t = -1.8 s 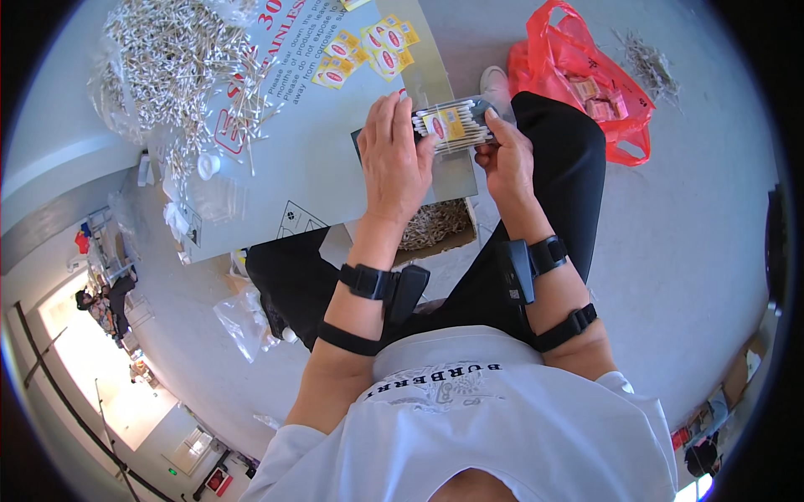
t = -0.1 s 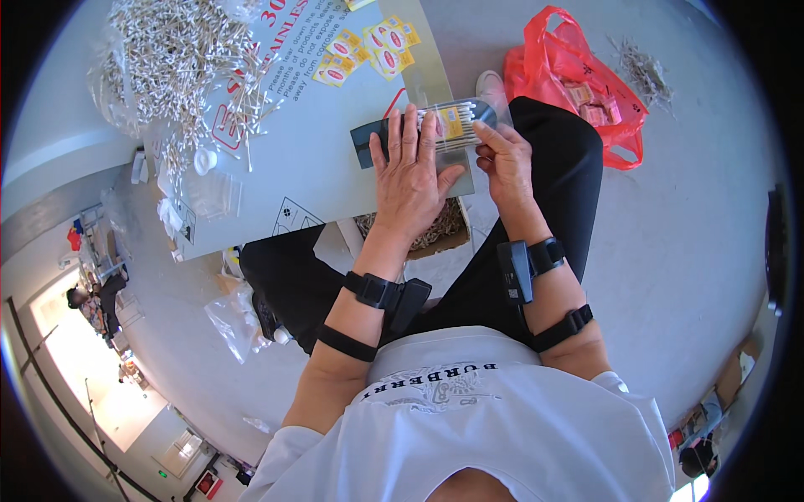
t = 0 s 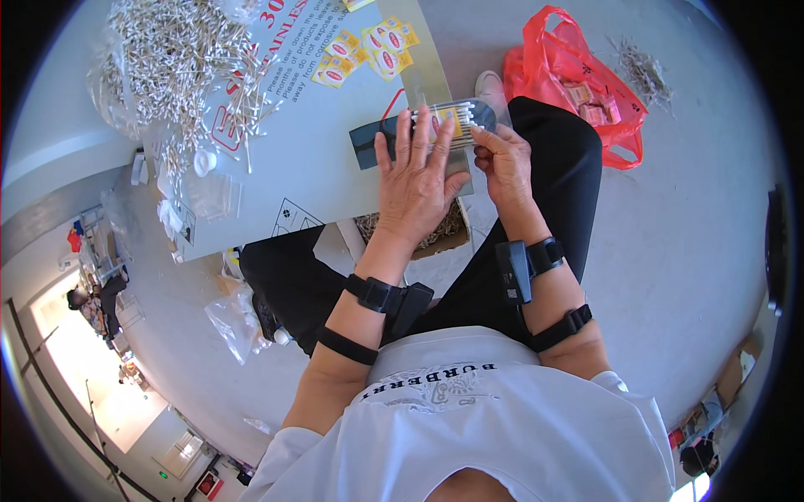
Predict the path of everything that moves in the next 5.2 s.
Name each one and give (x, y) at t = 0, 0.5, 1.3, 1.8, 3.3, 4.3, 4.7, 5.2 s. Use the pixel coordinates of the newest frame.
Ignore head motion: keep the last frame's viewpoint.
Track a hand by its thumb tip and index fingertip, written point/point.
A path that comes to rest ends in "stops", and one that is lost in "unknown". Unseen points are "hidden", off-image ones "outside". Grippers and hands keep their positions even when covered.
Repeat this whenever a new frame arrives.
left hand: (463, 174)/(441, 117) (451, 159)/(403, 112) (458, 164)/(419, 117) (422, 138)/(413, 117) (425, 123)/(418, 131) (454, 155)/(404, 109) stops
right hand: (470, 126)/(482, 139) (475, 101)/(469, 116) (471, 104)/(464, 117) (470, 104)/(463, 116) (458, 112)/(459, 113) (482, 119)/(486, 134) (481, 100)/(473, 108) (478, 98)/(470, 108)

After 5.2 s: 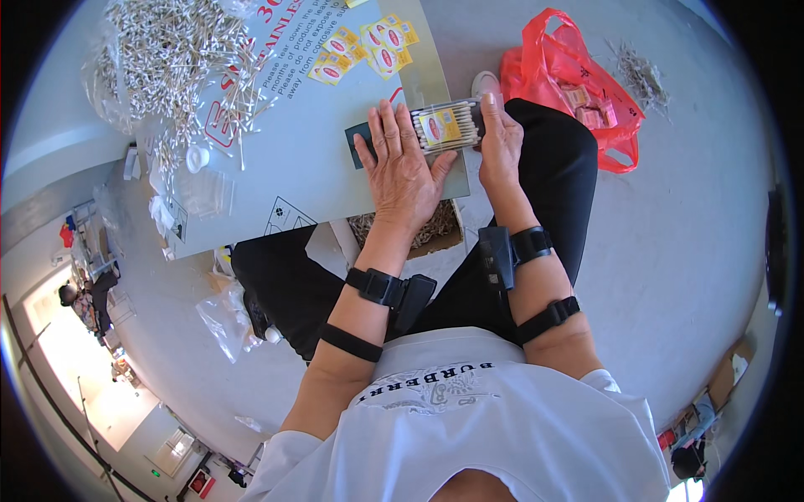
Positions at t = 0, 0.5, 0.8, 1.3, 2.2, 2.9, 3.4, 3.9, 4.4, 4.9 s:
right hand: (477, 98)/(468, 108) (471, 99)/(466, 115) (482, 96)/(469, 109) (471, 98)/(466, 114) (478, 101)/(468, 106) (474, 100)/(465, 108) (478, 100)/(467, 110) (468, 104)/(463, 111) (521, 101)/(524, 98) (374, 160)/(372, 151)

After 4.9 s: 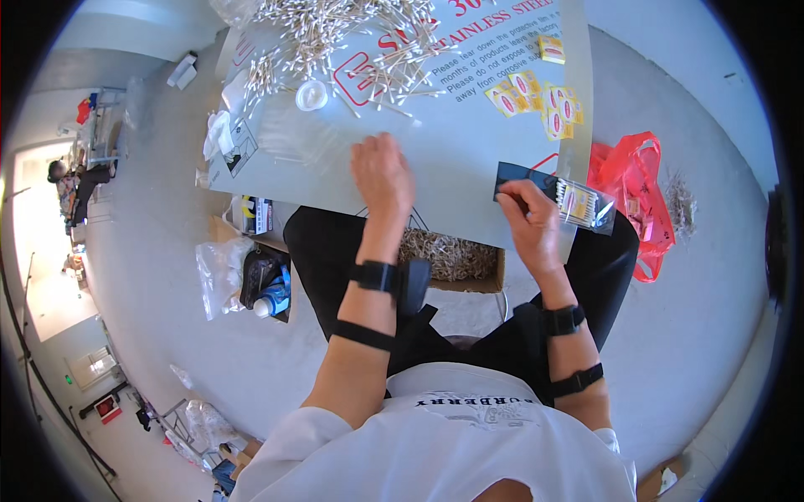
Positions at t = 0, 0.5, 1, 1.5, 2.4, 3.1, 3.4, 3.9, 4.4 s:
row of cotton swabs: hidden (452, 178) (464, 187) (471, 181) (456, 179) (477, 164) (459, 176) stops
left hand: (397, 153)/(391, 148) (396, 124)/(399, 120) (419, 109)/(416, 91) (456, 140)/(455, 136) (391, 115)/(390, 107) (457, 157)/(458, 155) (423, 157)/(416, 152) (401, 130)/(392, 124) (419, 142)/(417, 134)
right hand: (503, 199)/(506, 190) (464, 185)/(468, 176) (475, 192)/(485, 171) (477, 189)/(484, 174) (482, 183)/(483, 179) (480, 184)/(487, 165) stops

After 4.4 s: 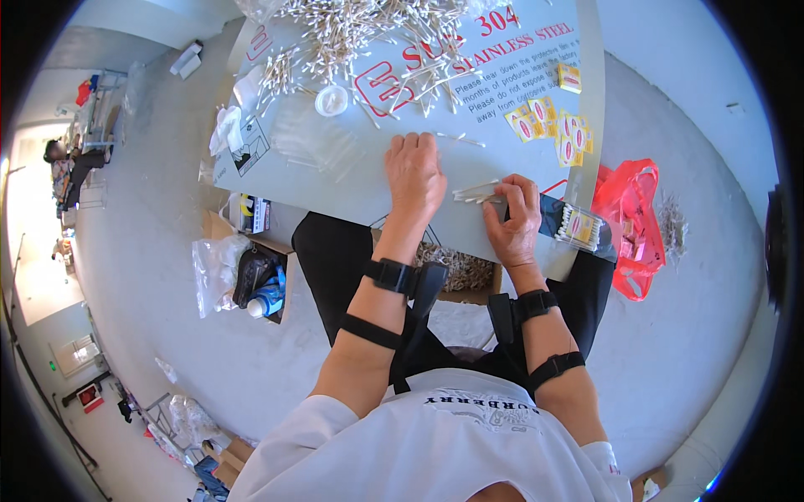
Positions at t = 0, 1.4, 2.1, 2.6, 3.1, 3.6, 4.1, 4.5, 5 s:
row of cotton swabs: (475, 192) (479, 191) (478, 188) (477, 186) (480, 184) (484, 180) (478, 182) (499, 181) (508, 188)
left hand: (436, 157)/(435, 149) (423, 114)/(417, 112) (456, 137)/(451, 134) (457, 111)/(440, 98) (474, 134)/(465, 131) (458, 99)/(450, 100) (446, 99)/(451, 88) (483, 158)/(489, 145) (505, 216)/(501, 164)

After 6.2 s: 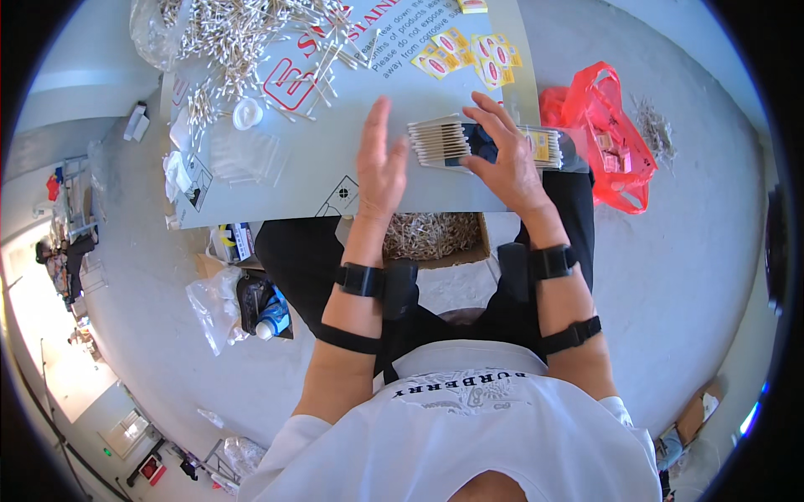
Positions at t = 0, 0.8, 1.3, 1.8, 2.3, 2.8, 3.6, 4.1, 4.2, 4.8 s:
row of cotton swabs: (438, 142) (454, 144) (463, 141) (475, 141) (488, 141) (502, 141) (499, 144) hidden hidden hidden
left hand: (414, 134)/(390, 96) (412, 120)/(406, 90) (400, 121)/(396, 93) (482, 176)/(467, 120) unknown
right hand: (465, 148)/(471, 109) (484, 120)/(478, 100) (503, 137)/(504, 109) (486, 162)/(480, 123) (515, 164)/(539, 121) (515, 166)/(537, 123) (564, 130)/(568, 117) (545, 124)/(540, 138) (547, 125)/(543, 140) (563, 134)/(576, 119)

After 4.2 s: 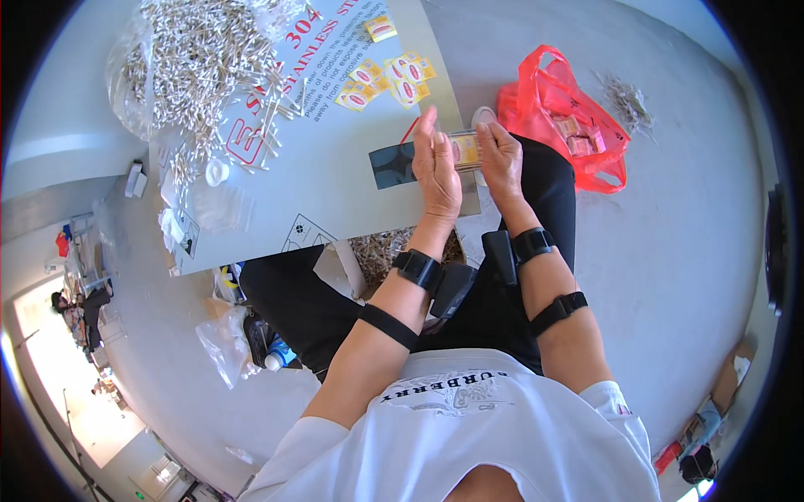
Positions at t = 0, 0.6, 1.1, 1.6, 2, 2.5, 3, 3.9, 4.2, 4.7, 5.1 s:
small bunch of cotton swabs: hidden hidden (283, 141) (329, 163) (331, 169) (351, 167) (348, 180) stops
single cotton swab: hidden hidden hidden hidden hidden hidden hidden (289, 117) (328, 166) hidden hidden
left hand: (437, 131)/(430, 108) (299, 165)/(290, 160) (284, 147)/(275, 150) (316, 183)/(305, 175) (305, 170)/(298, 171) (322, 171)/(322, 166) (277, 132)/(276, 108) (289, 117)/(287, 114) (324, 173)/(320, 173) (273, 150)/(271, 148) (273, 138)/(274, 134)
right hand: (476, 124)/(478, 141) (482, 130)/(492, 111) (390, 180)/(387, 173) (363, 172)/(347, 138) (348, 165)/(345, 157) (370, 176)/(360, 147) (368, 177)/(363, 153) stops

